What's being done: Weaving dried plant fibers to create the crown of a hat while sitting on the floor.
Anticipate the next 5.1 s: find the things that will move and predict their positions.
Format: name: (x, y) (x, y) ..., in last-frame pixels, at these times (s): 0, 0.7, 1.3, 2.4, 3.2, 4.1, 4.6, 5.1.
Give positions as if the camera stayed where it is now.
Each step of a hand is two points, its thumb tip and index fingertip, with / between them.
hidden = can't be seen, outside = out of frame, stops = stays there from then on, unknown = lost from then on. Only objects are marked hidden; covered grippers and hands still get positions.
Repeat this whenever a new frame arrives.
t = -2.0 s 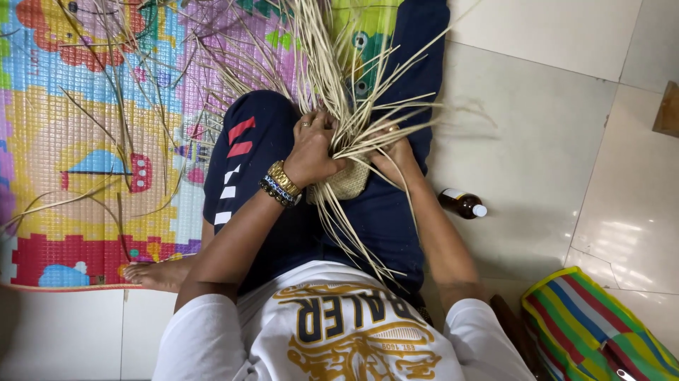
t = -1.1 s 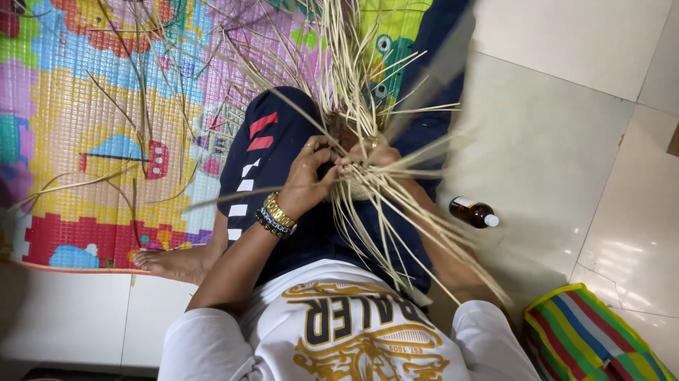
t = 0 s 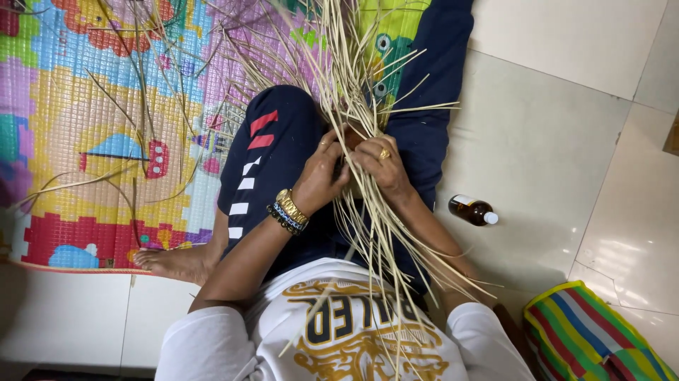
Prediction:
left hand: (348, 167)/(347, 158) (348, 166)/(354, 159) (351, 170)/(355, 160) (366, 167)/(357, 154) (368, 160)/(358, 151) (356, 162)/(362, 149) (345, 159)/(349, 124) (353, 159)/(364, 146)
right hand: (353, 160)/(351, 156) (361, 172)/(358, 167) (359, 161)/(358, 158) (369, 167)/(369, 162) (368, 151)/(369, 144) (375, 148)/(372, 146) (377, 175)/(374, 164) (374, 150)/(371, 145)

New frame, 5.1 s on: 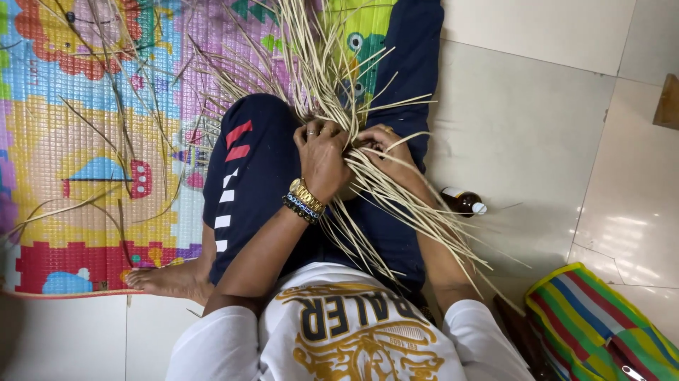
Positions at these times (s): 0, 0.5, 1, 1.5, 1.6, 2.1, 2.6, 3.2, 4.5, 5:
left hand: (342, 159)/(350, 145) (342, 157)/(354, 141) (347, 143)/(346, 135) (325, 74)/(319, 76) (321, 66)/(313, 70) (365, 142)/(373, 137) (352, 140)/(352, 142) (330, 168)/(329, 168) (319, 169)/(322, 169) (324, 169)/(325, 171)
right hand: (360, 148)/(357, 143) (361, 151)/(359, 142) (375, 138)/(372, 146) (360, 265)/(362, 251) (387, 279)/(385, 262) (450, 216)/(450, 216) (339, 190)/(334, 189) (354, 171)/(360, 148) (330, 161)/(327, 158) (342, 174)/(332, 176)

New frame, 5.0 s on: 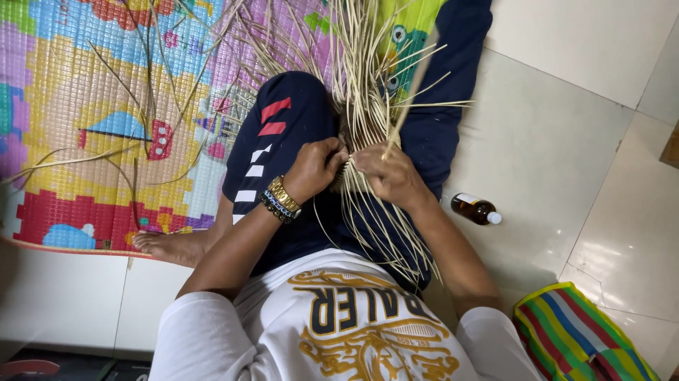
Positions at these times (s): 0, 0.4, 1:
partly woven straw hat crown with long loose fibers: (364, 149) (366, 139) (360, 134)
left hand: (344, 155)/(344, 157) (326, 139)/(327, 140) (217, 130)/(213, 131)
right hand: (361, 163)/(352, 163) (332, 172)/(342, 150) (330, 169)/(343, 146)

